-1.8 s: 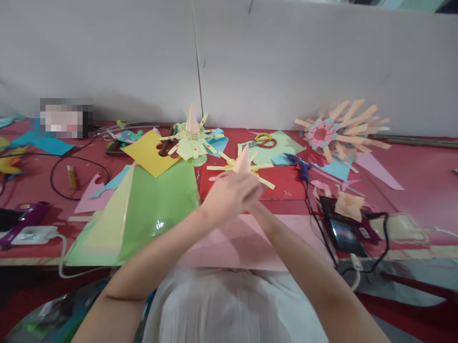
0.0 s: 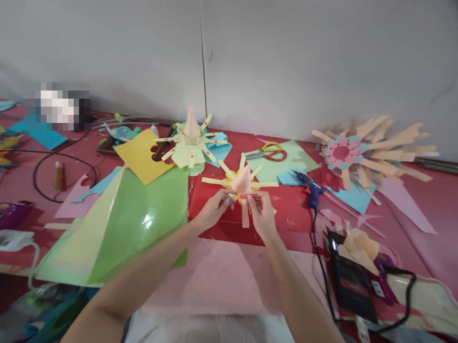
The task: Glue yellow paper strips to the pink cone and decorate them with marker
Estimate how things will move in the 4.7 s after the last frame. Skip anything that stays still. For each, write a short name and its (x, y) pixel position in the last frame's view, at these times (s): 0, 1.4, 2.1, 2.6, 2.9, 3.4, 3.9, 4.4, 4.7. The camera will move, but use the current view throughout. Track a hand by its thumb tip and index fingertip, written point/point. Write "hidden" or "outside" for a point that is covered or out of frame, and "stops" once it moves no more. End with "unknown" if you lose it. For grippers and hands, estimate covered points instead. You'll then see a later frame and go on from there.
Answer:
pink-red marker pen: (243, 196) (277, 198) (261, 203) (260, 202) (264, 202) (259, 201) (255, 205) stops
left hand: (231, 198)/(235, 195) (226, 199)/(225, 190) (225, 200)/(222, 198) (224, 200)/(224, 196) (226, 199)/(224, 196) (224, 197)/(224, 192) (218, 192)/(223, 193) (218, 190)/(220, 191) (220, 190)/(224, 186)
right hand: (249, 197)/(248, 196) (264, 193)/(269, 195) (256, 201)/(259, 204) (253, 199)/(256, 201) (257, 197)/(259, 197) (255, 195)/(255, 194) (252, 199)/(251, 198) stops

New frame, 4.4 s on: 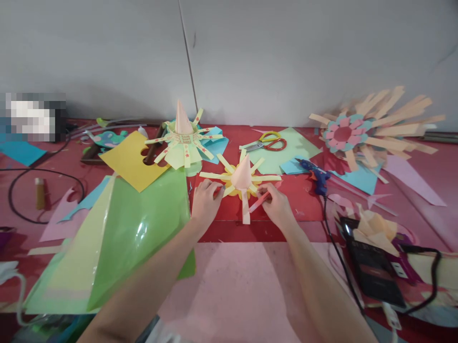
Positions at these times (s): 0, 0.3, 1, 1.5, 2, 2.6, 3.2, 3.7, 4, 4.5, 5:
pink paper cone with plain yellow strips: (242, 177) (242, 177) (242, 177) (242, 177) (242, 177) (242, 177) (242, 177) (242, 177) (242, 177) (240, 173) (247, 142)
pink-red marker pen: (260, 200) (261, 199) (257, 199) (258, 197) (258, 198) (259, 196) (267, 193) (267, 195) (277, 188) (246, 165) (272, 127)
left hand: (220, 188)/(222, 190) (222, 188)/(226, 184) (230, 196)/(230, 182) (230, 196)/(230, 184) (233, 198)/(233, 184) (234, 199)/(230, 184) (246, 217)/(245, 202) (228, 194)/(231, 192) (233, 199)/(234, 188) (235, 200)/(234, 187) (234, 197)/(234, 180)
right hand: (260, 196)/(258, 193) (260, 194)/(258, 191) (255, 197)/(251, 186) (256, 196)/(252, 184) (254, 195)/(251, 186) (257, 192)/(256, 184) (261, 189)/(264, 191) (261, 190)/(266, 194) (266, 185)/(268, 187) (238, 165)/(245, 154) (257, 118)/(263, 116)

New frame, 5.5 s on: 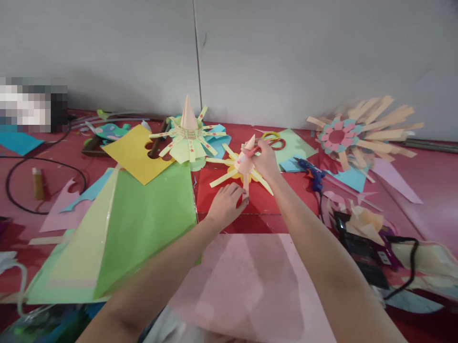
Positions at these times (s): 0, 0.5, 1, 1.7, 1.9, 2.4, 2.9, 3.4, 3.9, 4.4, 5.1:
pink-red marker pen: (253, 152) (254, 151) (252, 152) (252, 153) (272, 155) (264, 183) (260, 183) (258, 184) (264, 181) (272, 174) (267, 172)
left hand: (246, 197)/(244, 196) (253, 210)/(252, 198) (252, 202)/(250, 192) (240, 196)/(246, 185) (241, 196)/(247, 186) (243, 196)/(245, 187) (250, 208)/(257, 204) (239, 191)/(244, 185) (250, 201)/(247, 186) stops
right hand: (243, 147)/(247, 146) (244, 147)/(248, 146) (243, 149)/(248, 149) (243, 147)/(245, 141) (268, 144)/(268, 141) (257, 171)/(256, 175) (255, 171)/(254, 174) (253, 172)/(252, 173) (257, 169)/(257, 171) (260, 164)/(252, 169) (251, 165)/(258, 173)

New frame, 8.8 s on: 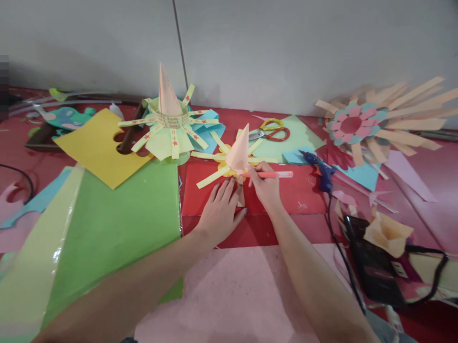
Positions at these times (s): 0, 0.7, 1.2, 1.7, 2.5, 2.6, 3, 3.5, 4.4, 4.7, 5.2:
pink-red marker pen: (268, 174) (266, 175) (269, 174) (269, 176) (277, 178) (276, 178) (277, 180) (271, 183) (283, 186) (266, 168) (251, 154)
left hand: (244, 207)/(239, 187) (244, 206)/(240, 186) (244, 206)/(240, 186) (244, 206)/(240, 186) (243, 207)/(240, 186) (242, 207)/(240, 185) (241, 208)/(239, 192) (241, 208)/(241, 191) (242, 208)/(241, 191) (242, 209)/(240, 191) (245, 212)/(245, 201)
right hand: (249, 166)/(256, 178) (247, 167)/(254, 180) (252, 166)/(259, 179) (250, 167)/(258, 180) (258, 166)/(263, 182) (259, 167)/(263, 181) (259, 168)/(265, 183) (251, 173)/(260, 187) (264, 169)/(261, 174) (251, 156)/(256, 147) (235, 145)/(241, 137)

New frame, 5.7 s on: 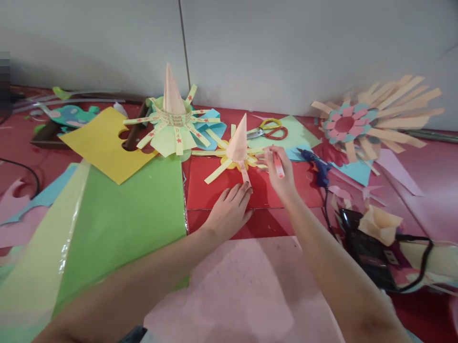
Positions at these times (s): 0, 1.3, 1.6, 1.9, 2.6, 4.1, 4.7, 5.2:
pink-red marker pen: (278, 164) (278, 172) stops
right hand: (267, 151)/(263, 152) (257, 163)/(262, 176) (254, 166)/(258, 175) (255, 165)/(258, 175) (257, 163)/(261, 176) (255, 166)/(263, 180) stops

